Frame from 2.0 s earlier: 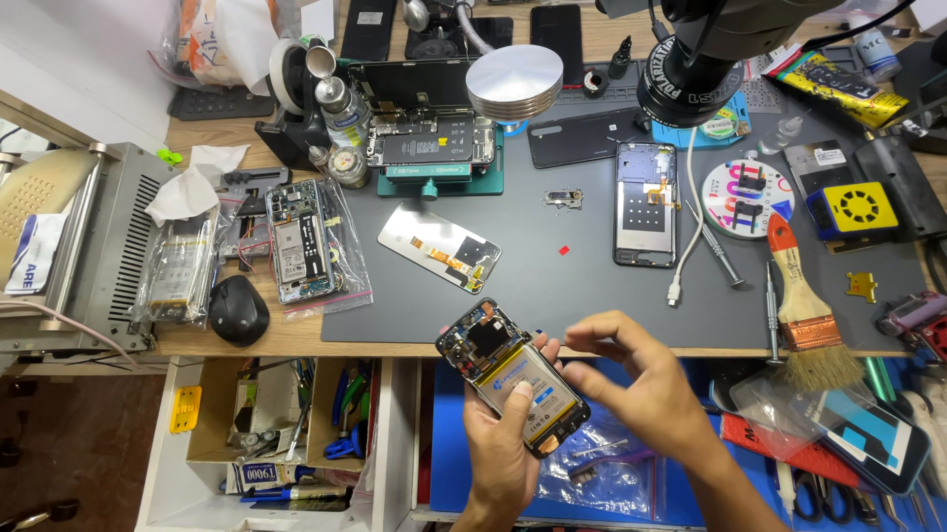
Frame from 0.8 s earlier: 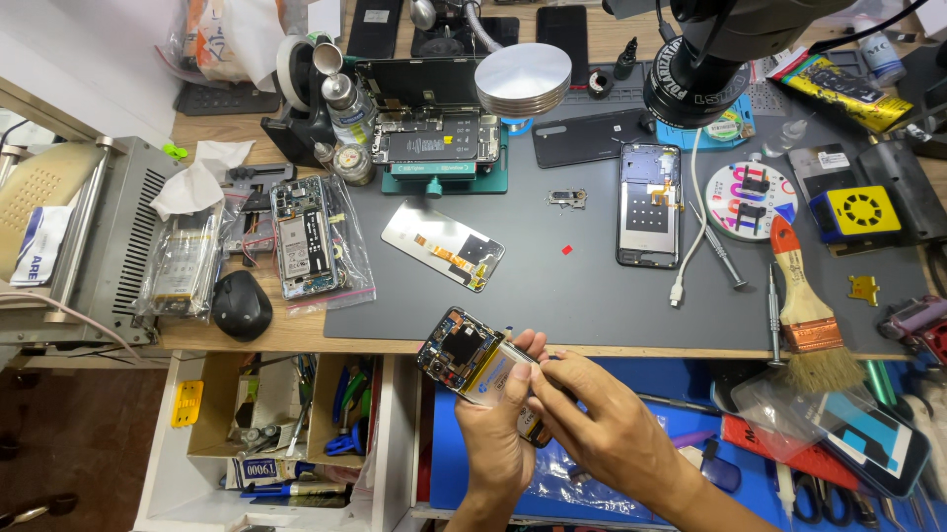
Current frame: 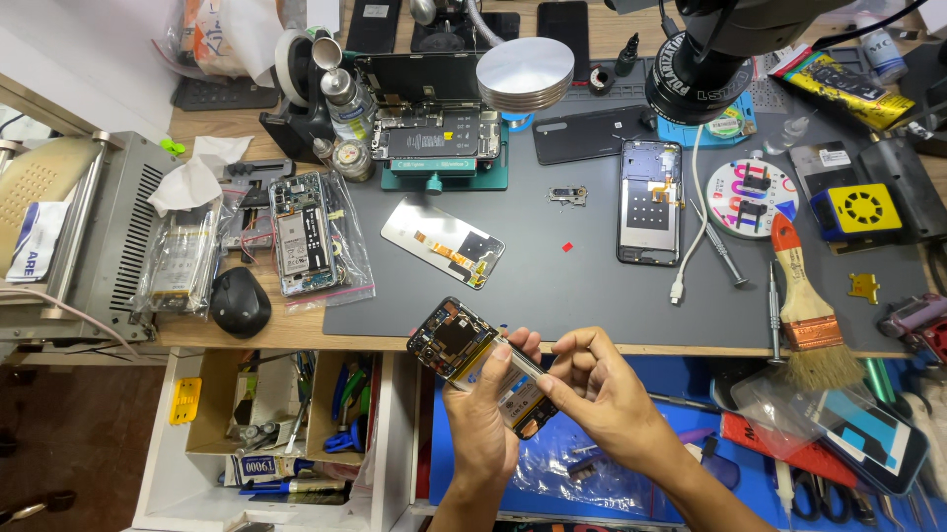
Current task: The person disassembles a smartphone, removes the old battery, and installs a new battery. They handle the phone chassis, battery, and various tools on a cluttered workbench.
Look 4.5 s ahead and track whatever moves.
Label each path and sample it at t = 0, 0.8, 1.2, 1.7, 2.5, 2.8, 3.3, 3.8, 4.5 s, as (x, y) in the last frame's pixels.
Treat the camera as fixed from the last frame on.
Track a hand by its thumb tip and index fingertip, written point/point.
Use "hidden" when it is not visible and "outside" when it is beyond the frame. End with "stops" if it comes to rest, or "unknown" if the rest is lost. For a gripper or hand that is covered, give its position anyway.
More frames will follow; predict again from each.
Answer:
open smartphone chassis with battery: (487, 368) (490, 370) (524, 332) (522, 329) (503, 333) (499, 336) (502, 339) (513, 376) (518, 385)
left hand: (506, 347)/(505, 335) (513, 348)/(516, 337) (493, 360)/(522, 318) (525, 362)/(522, 326) (490, 348)/(511, 338) (480, 348)/(507, 342) (506, 358)/(498, 330) (530, 385)/(509, 338) (548, 393)/(542, 335)
right hand: (543, 382)/(553, 356) (550, 389)/(554, 353) (577, 364)/(576, 329) (550, 384)/(572, 308) (518, 386)/(534, 319) (517, 389)/(530, 322) (534, 380)/(524, 330) (549, 347)/(541, 322) (547, 366)/(545, 356)

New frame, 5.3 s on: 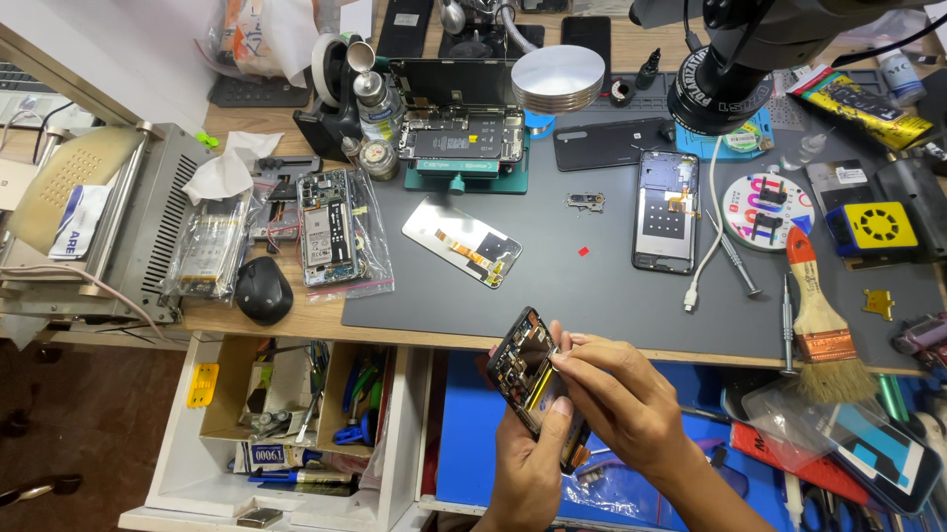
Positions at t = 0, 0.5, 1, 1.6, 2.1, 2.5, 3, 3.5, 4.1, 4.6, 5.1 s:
open smartphone chassis with battery: (539, 389) (537, 388) (528, 379) (532, 390) (531, 391) (412, 371) (367, 369) (352, 370) (348, 373) (347, 375) (376, 387)
small strip of clear tape: hidden hidden hidden hidden hidden hidden hidden hidden (327, 118) (322, 131) (441, 304)
left hand: (566, 399)/(560, 341) (560, 398)/(561, 343) (551, 385)/(546, 326) (547, 383)/(568, 354) (541, 378)/(560, 349) (405, 354)/(412, 323) (362, 353)/(380, 323) (344, 355)/(361, 323) (338, 357)/(357, 326) (337, 361)/(354, 326) (378, 377)/(398, 327)
right hand: (569, 379)/(561, 358) (577, 388)/(554, 361) (577, 369)/(560, 347) (556, 374)/(551, 313) (549, 369)/(540, 317) (448, 287)/(439, 274) (315, 114)/(340, 142) (316, 96)/(324, 111) (327, 120)/(336, 149) (325, 136)/(336, 143) (444, 314)/(445, 308)

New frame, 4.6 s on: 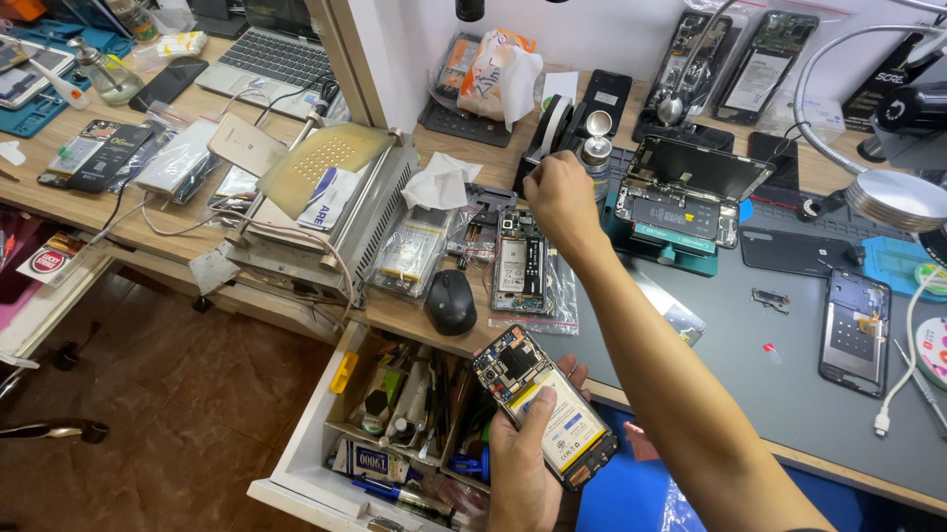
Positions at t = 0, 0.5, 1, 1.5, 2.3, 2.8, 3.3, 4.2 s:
open smartphone chassis with battery: (545, 406) (610, 428) (727, 449) (775, 460) (789, 440) (789, 431) (795, 434) (787, 432)
small strip of clear tape: (530, 174) (660, 362) (786, 427) (814, 446) (804, 435) (818, 447) (790, 461) (770, 460)
left hand: (549, 390)/(549, 359) (628, 419)/(626, 374) (752, 448)/(747, 419) (802, 467)/(786, 425) (818, 444)/(818, 413) (792, 473)/(800, 390) (811, 460)/(815, 394) (807, 465)/(807, 394)
right hand: (533, 179)/(536, 187) (666, 373)/(660, 367) (805, 432)/(781, 394) (838, 454)/(815, 415) (825, 439)/(806, 431) (838, 458)/(824, 447) (799, 470)/(796, 430) (776, 468)/(792, 445)

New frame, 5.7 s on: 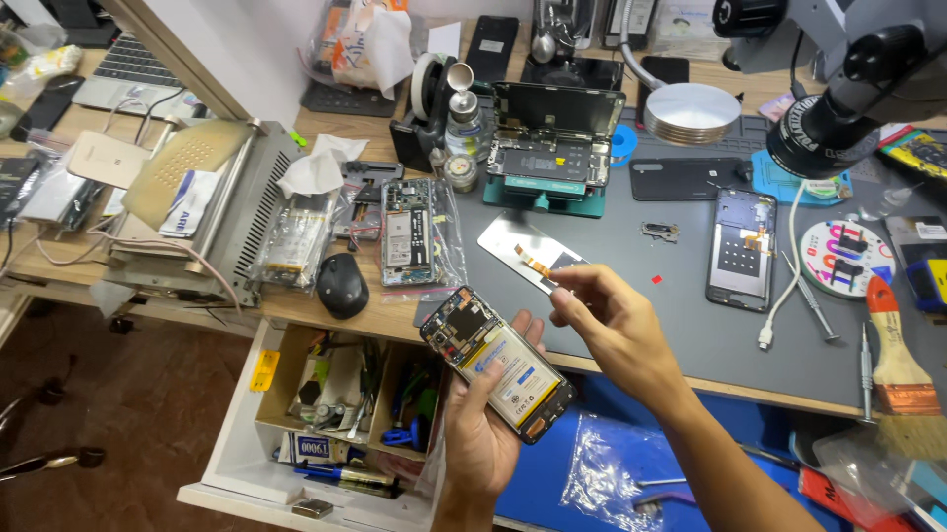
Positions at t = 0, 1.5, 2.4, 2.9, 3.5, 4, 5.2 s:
open smartphone chassis with battery: (497, 364) (378, 383) (404, 389) (542, 375) (683, 431) (643, 377) (652, 371)
small strip of clear tape: hidden (410, 131) (468, 283) (619, 407) (683, 381) (738, 357) (640, 367)
left hand: (501, 361)/(491, 313) (381, 374)/(386, 338) (407, 383)/(418, 342) (539, 370)/(530, 324) (590, 388)/(657, 425) (620, 369)/(638, 345) (655, 392)/(650, 340)
right hand: (556, 298)/(549, 280) (408, 133)/(413, 141) (473, 286)/(472, 284) (623, 408)/(605, 369) (699, 395)/(688, 378) (754, 345)/(752, 299) (647, 370)/(665, 335)

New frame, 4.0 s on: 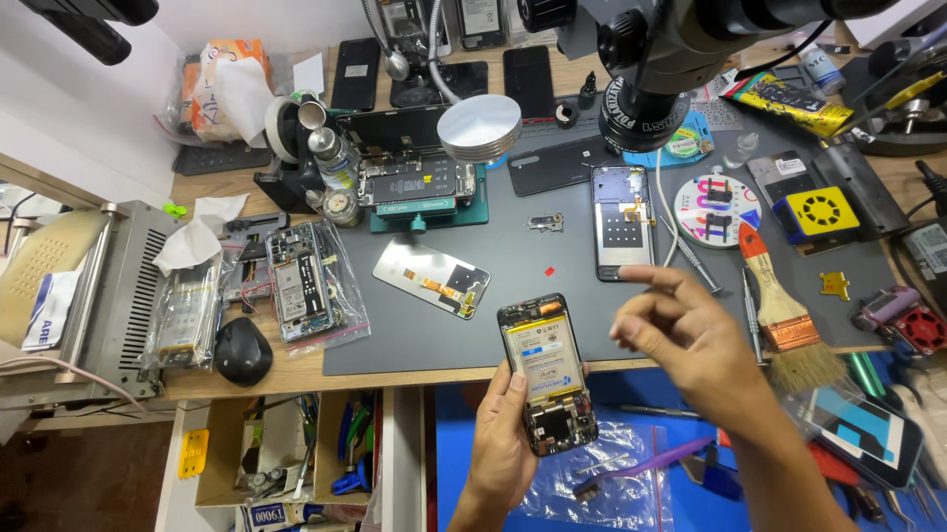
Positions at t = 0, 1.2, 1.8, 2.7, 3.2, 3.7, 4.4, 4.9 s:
open smartphone chassis with battery: (546, 374) (545, 368) (540, 367) (525, 395) (529, 395) (533, 400) (508, 382) (554, 412)
small strip of clear tape: (617, 338) (538, 365) (532, 368) hidden hidden hidden hidden hidden
left hand: (519, 373)/(540, 341) (543, 392)/(538, 339) (535, 394)/(533, 340) (519, 395)/(519, 356) (520, 397)/(522, 358) (527, 400)/(528, 358) (496, 385)/(489, 348) (490, 372)/(509, 347)
right hand: (627, 324)/(621, 277) (544, 368)/(558, 328) (535, 368)/(571, 356) (543, 349)/(535, 336) (564, 342)/(572, 316) (533, 344)/(540, 329) (526, 390)/(534, 378) (561, 402)/(550, 398)

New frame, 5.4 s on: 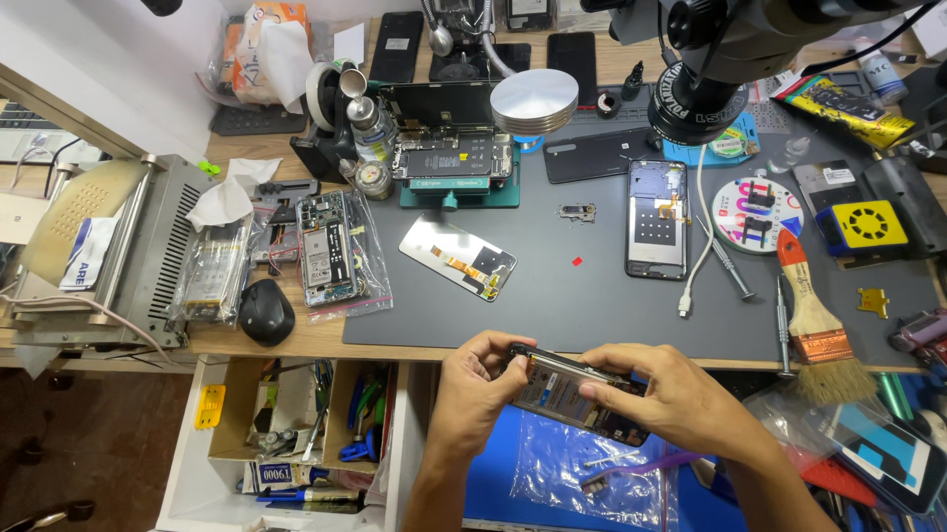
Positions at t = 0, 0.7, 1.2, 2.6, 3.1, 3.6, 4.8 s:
open smartphone chassis with battery: (574, 395) (571, 392) (570, 387) (569, 381) (570, 383) (569, 388) (634, 515)
left hand: (528, 357)/(535, 344) (536, 361)/(532, 349) (534, 367)/(537, 337) (528, 366)/(534, 334) (528, 364)/(532, 334) (534, 362)/(534, 342) (615, 513)/(603, 425)
right hand: (582, 389)/(570, 379) (579, 385)/(567, 375) (579, 378)/(571, 375) (579, 375)/(569, 366) (577, 375)/(569, 364) (577, 382)/(568, 375) (650, 503)/(625, 495)

